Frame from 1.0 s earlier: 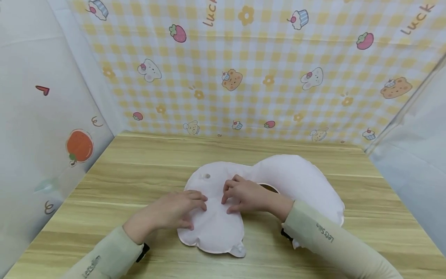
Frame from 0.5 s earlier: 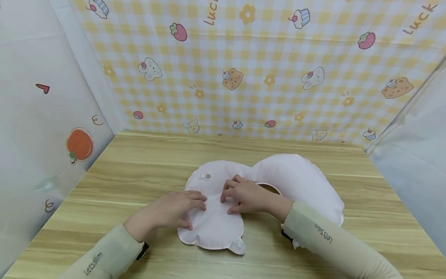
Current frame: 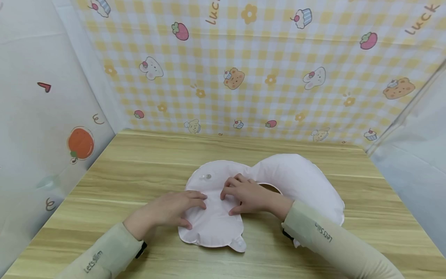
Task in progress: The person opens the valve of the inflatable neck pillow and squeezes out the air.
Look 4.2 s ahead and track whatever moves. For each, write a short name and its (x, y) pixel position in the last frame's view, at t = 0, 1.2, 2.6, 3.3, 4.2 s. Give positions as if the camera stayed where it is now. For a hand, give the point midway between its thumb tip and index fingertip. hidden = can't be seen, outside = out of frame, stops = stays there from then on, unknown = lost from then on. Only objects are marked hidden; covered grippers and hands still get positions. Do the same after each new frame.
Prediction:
right hand: (223, 209) (221, 199) unknown

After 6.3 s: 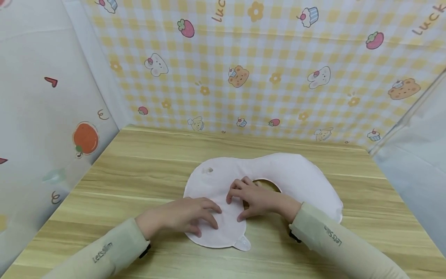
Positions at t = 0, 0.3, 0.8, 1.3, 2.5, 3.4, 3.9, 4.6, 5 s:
left hand: (206, 235) (205, 232) (203, 226) (198, 220) (206, 206) (202, 201) (198, 201) (187, 199) (186, 197)
right hand: (231, 214) (230, 212) (230, 209) (227, 203) (224, 189) (220, 177) (218, 175) (222, 175) (229, 181)

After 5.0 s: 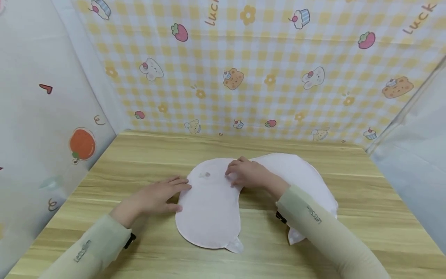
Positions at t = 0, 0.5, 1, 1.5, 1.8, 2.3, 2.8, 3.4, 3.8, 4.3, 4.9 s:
pale pink inflatable neck pillow: (259, 162) (256, 169) (255, 169) (254, 170) (253, 170) (253, 170) (254, 168) (254, 166) stops
left hand: (183, 200) (189, 223) (188, 227) (189, 226) (192, 226) (192, 226) (192, 225) (193, 220) (194, 210) (190, 197) (191, 187)
right hand: (226, 183) (223, 217) (221, 233) (218, 225) (217, 221) (216, 207) (215, 198) (214, 191) (214, 190) (214, 188) (212, 186)

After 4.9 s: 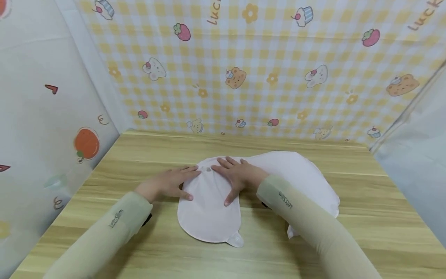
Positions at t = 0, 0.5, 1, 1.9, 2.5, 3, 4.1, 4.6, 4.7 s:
pale pink inflatable neck pillow: (256, 162) (258, 160) (254, 168) (253, 167) (253, 167) (250, 167) (253, 171) stops
left hand: (194, 185) (193, 186) (192, 187) (193, 182) (204, 175) (203, 180) stops
right hand: (214, 185) (221, 185) (264, 177) (286, 189) (286, 191) (282, 196) (284, 201) stops

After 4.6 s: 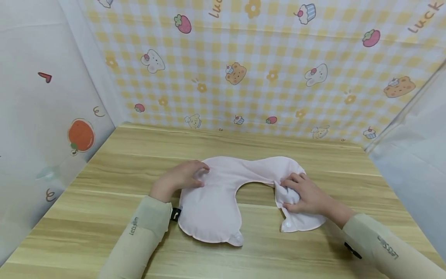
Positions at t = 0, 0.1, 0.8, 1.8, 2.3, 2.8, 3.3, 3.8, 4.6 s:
right hand: (281, 198) (281, 198) (282, 197) (279, 180) (270, 172) (268, 177) (270, 181) (273, 182) (275, 185)

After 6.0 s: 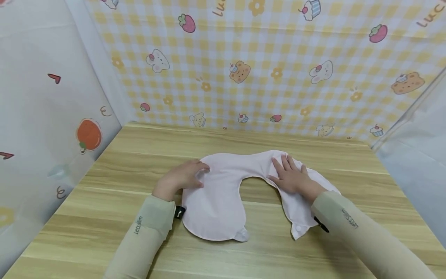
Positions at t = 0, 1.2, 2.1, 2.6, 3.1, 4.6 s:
right hand: (269, 168) (285, 192) (300, 190) (288, 192) (282, 189) (277, 175)

